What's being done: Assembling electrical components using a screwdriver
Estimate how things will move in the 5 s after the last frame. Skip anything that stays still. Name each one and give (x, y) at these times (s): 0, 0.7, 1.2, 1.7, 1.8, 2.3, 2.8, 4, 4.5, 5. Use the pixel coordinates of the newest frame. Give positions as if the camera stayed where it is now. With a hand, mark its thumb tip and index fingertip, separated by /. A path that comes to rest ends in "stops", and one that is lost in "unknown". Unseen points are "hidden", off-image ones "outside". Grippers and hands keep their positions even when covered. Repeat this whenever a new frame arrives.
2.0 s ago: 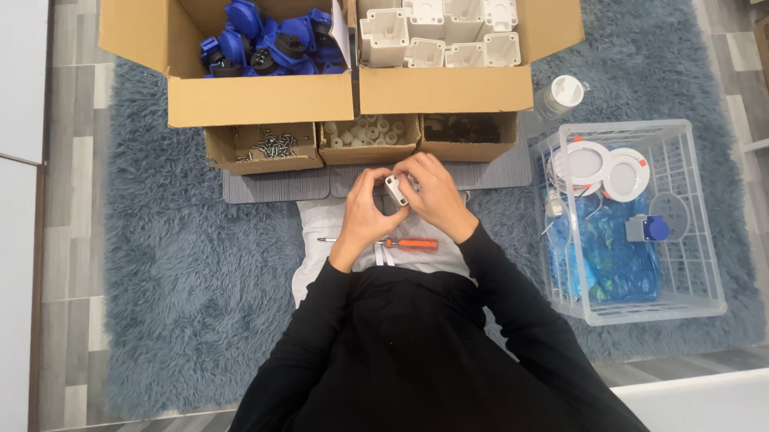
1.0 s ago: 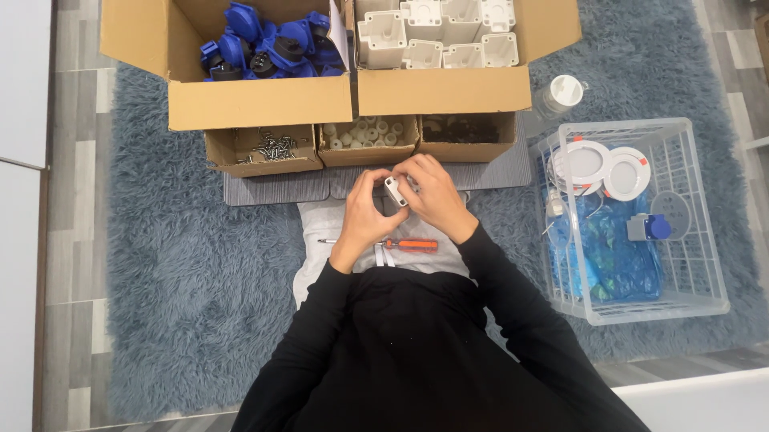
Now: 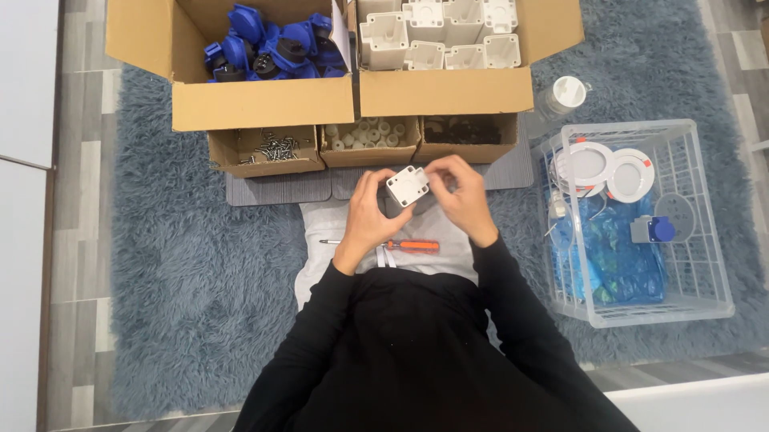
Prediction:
white plastic socket housing: (407, 186) (402, 193) (415, 199) (412, 203) (410, 203) (409, 203) (394, 206) hidden hidden hidden
left hand: (412, 207)/(393, 175) (402, 206)/(390, 165) (420, 237)/(402, 173) (413, 231)/(412, 198) (415, 241)/(407, 189) (412, 232)/(406, 194) (391, 216)/(393, 183) (398, 199)/(386, 181) (401, 199)/(391, 180) (330, 181)/(314, 162)
right hand: (431, 176)/(426, 172) (450, 178)/(446, 173) (415, 227)/(422, 180) (418, 227)/(422, 176) (417, 226)/(420, 181) (420, 216)/(422, 169) (401, 237)/(397, 205) unknown

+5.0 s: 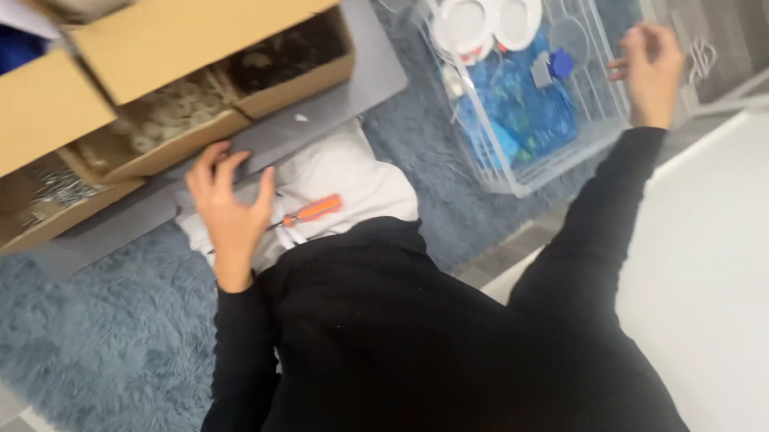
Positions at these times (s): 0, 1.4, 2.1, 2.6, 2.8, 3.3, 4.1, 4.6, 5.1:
white socket with blue cover: (552, 67) (320, 200) (308, 193) stops
left hand: (271, 173)/(249, 155) (311, 203)/(315, 182) (306, 195)/(294, 190) (295, 197)/(291, 187) (303, 192)/(293, 184) (292, 199)/(301, 185) (291, 190)/(304, 185) (303, 131)/(293, 138) (326, 199)/(316, 178)
right hand: (633, 34)/(637, 24) (325, 217)/(316, 181) (311, 212)/(301, 174) (312, 211)/(302, 174) (312, 211)/(303, 174) (312, 210)/(304, 174) (311, 208)/(302, 172) (308, 208)/(302, 171) (327, 218)/(322, 170)

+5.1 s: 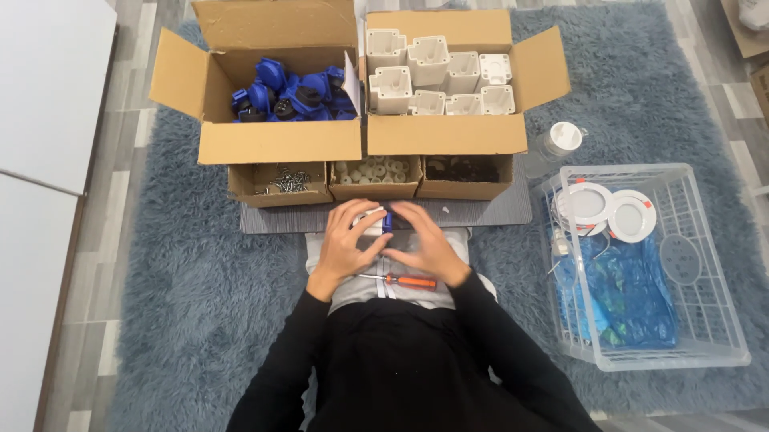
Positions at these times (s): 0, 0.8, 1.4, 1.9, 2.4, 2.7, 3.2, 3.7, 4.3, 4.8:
orange-handled screwdriver: (386, 278) (446, 254) (462, 242) stops
right hand: (384, 251)/(391, 207) (473, 257)/(470, 246) (502, 244)/(497, 237) (496, 242)/(489, 240) (500, 236)/(486, 236) (491, 248)/(493, 237) (489, 246)/(492, 234) (490, 246)/(492, 233) (493, 242)/(490, 229) (493, 239)/(486, 229)

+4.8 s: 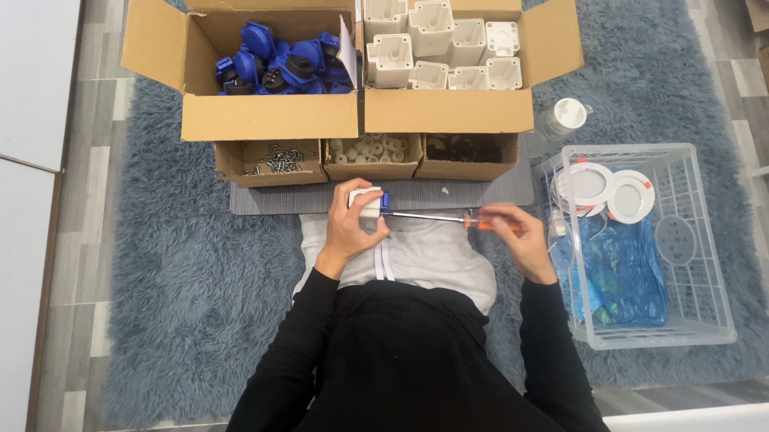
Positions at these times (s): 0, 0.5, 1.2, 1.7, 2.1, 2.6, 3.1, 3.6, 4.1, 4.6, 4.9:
left hand: (383, 217)/(382, 192) (383, 216)/(382, 191) (383, 216)/(382, 191) (384, 217)/(383, 191) (384, 217)/(383, 191) (384, 217)/(384, 192) (384, 216)/(383, 191) (387, 216)/(385, 190) (387, 215)/(385, 191) (378, 204)/(386, 200) (300, 156)/(300, 149)
right hand: (489, 217)/(482, 207) (491, 214)/(483, 207) (500, 210)/(488, 208) (506, 206)/(487, 206) (494, 222)/(495, 210) (494, 222)/(494, 210) (496, 219)/(492, 213) (494, 225)/(489, 210) (498, 228)/(495, 220) (511, 227)/(506, 219) (511, 229)/(506, 221)

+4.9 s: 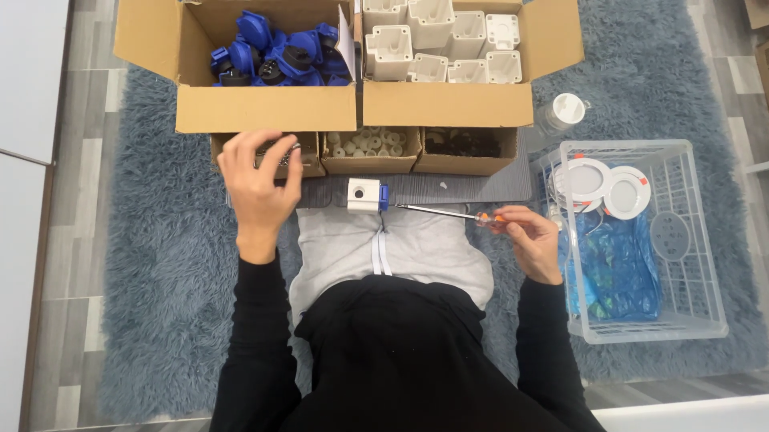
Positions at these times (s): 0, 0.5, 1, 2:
left hand: (297, 146)/(297, 139) (382, 215)/(376, 178) (382, 213)/(387, 185) (389, 211)/(389, 201)
right hand: (508, 222)/(503, 214) (513, 221)/(509, 207) (523, 211)/(512, 206) (514, 214)/(504, 210)

